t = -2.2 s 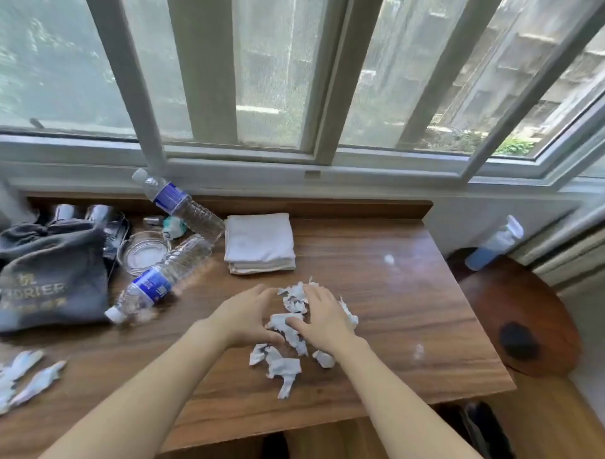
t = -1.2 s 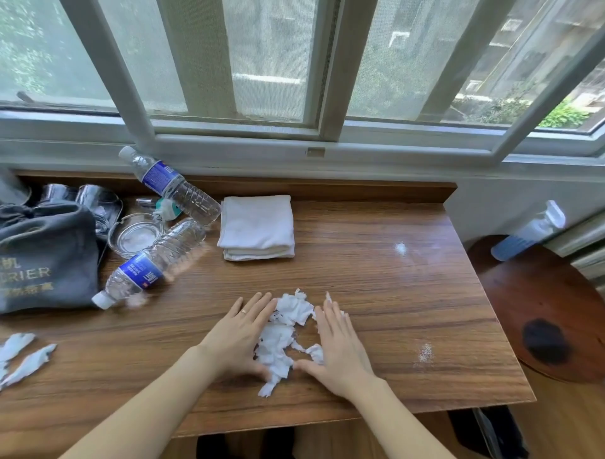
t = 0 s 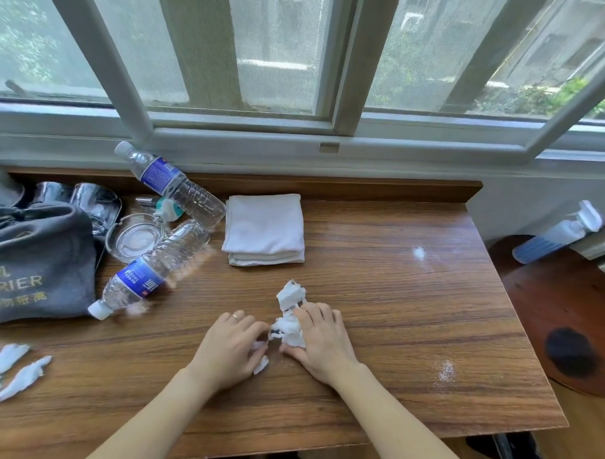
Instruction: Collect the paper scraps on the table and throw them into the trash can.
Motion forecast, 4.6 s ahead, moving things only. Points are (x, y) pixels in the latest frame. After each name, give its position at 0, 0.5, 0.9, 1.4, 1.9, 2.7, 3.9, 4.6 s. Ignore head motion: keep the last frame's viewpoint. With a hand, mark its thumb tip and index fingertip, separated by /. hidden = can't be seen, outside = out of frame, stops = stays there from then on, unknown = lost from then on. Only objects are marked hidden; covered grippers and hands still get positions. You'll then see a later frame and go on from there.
white paper scraps: (288, 322) (290, 310) (291, 317) (307, 307) (397, 313) outside (534, 427) hidden
left hand: (264, 350)/(266, 332) (279, 318)/(293, 286) (278, 324)/(290, 305) (274, 316)/(289, 294) (377, 331)/(383, 292) outside (555, 431)/(552, 424) outside
right hand: (278, 346)/(294, 313) (277, 335)/(296, 279) (272, 335)/(295, 310) (306, 309)/(311, 310) (393, 316)/(395, 321) outside (535, 430)/(540, 439) outside

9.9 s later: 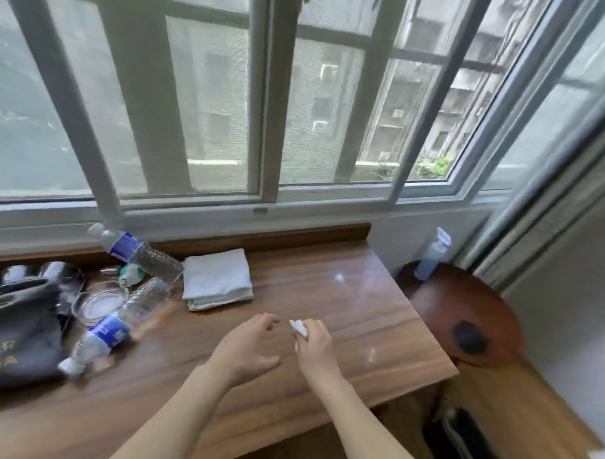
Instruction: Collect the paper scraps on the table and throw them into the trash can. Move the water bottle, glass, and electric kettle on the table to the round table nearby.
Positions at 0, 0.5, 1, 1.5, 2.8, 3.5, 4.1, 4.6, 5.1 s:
white paper scraps: (299, 328) (436, 343) (512, 377) (533, 423) (488, 425) hidden hidden hidden hidden
left hand: (282, 355)/(281, 315) (445, 359)/(439, 322) (517, 364)/(518, 336) (557, 411)/(555, 392) (518, 419)/(508, 403) (529, 368)/(517, 352) (474, 305)/(462, 287) (413, 272)/(394, 250) (317, 285)/(291, 262)
right hand: (296, 329)/(295, 336) (448, 341)/(445, 346) (524, 365)/(522, 368) (549, 408)/(546, 414) (509, 410)/(506, 416) (528, 361)/(531, 365) (475, 302)/(477, 302) (412, 267)/(410, 262) (317, 274)/(314, 261)

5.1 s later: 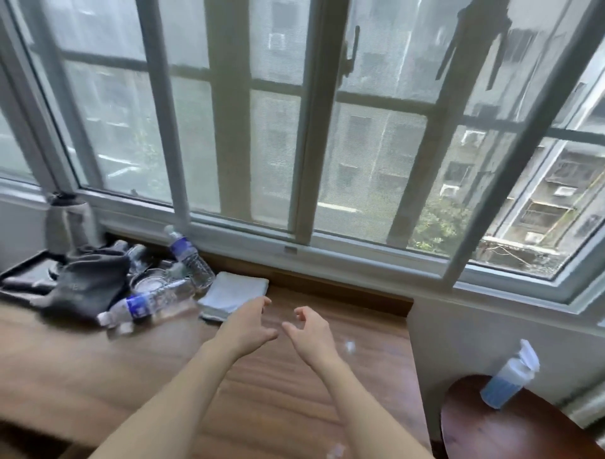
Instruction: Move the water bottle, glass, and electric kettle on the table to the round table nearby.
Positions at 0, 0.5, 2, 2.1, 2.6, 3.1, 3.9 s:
water bottle with blue label: (147, 303) (147, 303) (147, 303) (147, 303) (145, 300) (152, 265) (185, 267)
water bottle with blue label: (189, 256) (189, 256) (189, 256) (189, 256) (185, 253) (192, 255) (226, 256)
left hand: (278, 332)/(269, 300) (140, 309)/(140, 283) (121, 287)/(132, 266) (124, 292)/(138, 272) (126, 308)/(135, 292) (142, 263)/(147, 241) (188, 271)/(187, 252)
right hand: (285, 322)/(295, 309) (151, 307)/(172, 293) (135, 260)/(156, 250) (141, 257)/(161, 247) (165, 254)/(187, 241) (175, 257)/(190, 249) (200, 255)/(224, 244)

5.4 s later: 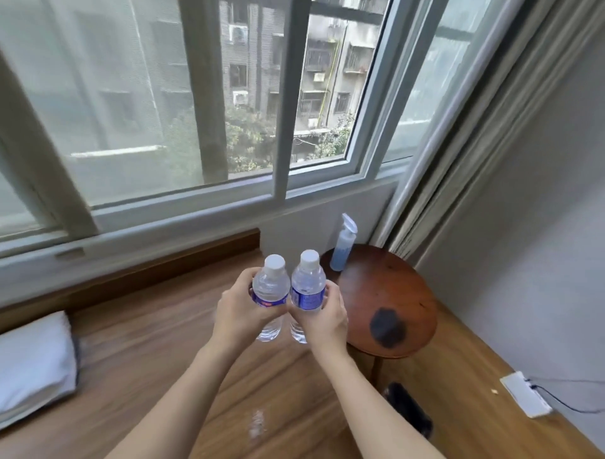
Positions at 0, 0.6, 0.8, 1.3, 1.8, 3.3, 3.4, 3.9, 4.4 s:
water bottle with blue label: (270, 296) (337, 265) (352, 263) (381, 250) (376, 244) (368, 247) stops
water bottle with blue label: (307, 294) (362, 270) (376, 267) (397, 252) (389, 245) (387, 249) stops
left hand: (293, 308)/(272, 277) (356, 273)/(339, 248) (370, 269)/(353, 248) (394, 253)/(382, 240) (389, 244)/(376, 233) (381, 253)/(363, 242) (381, 254)/(365, 245) (344, 255)/(327, 243) (202, 340)/(167, 321)
right hand: (284, 303)/(316, 283) (346, 274)/(369, 261) (361, 273)/(383, 260) (388, 257)/(403, 246) (384, 248)/(395, 241) (382, 254)/(393, 255) (381, 252)/(388, 253) (342, 250)/(340, 242) (205, 330)/(205, 307)

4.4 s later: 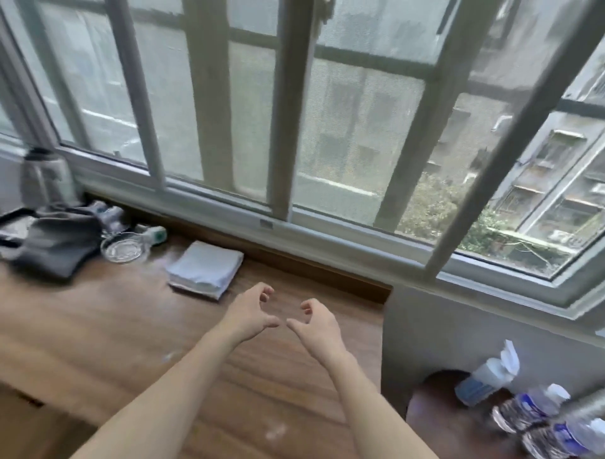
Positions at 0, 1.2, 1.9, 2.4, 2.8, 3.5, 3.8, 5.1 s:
round clear glass ashtray: (124, 248) (124, 248) (124, 248) (125, 248) (125, 244) (167, 240) (193, 249) (376, 366)
teal and white plug-in mosquito repeller: (154, 235) (154, 235) (154, 234) (159, 237) (162, 235) (205, 239) (233, 254) (428, 394)
left hand: (282, 323)/(274, 293) (101, 249)/(97, 229) (115, 250)/(119, 225) (124, 247)/(128, 223) (116, 248)/(126, 223) (152, 248)/(169, 215) (178, 259)/(197, 223) (371, 389)/(390, 337)
right hand: (288, 318)/(301, 305) (108, 249)/(129, 239) (129, 229)/(158, 221) (133, 230)/(165, 225) (133, 227)/(166, 222) (174, 233)/(207, 224) (201, 247)/(234, 239) (402, 383)/(448, 382)

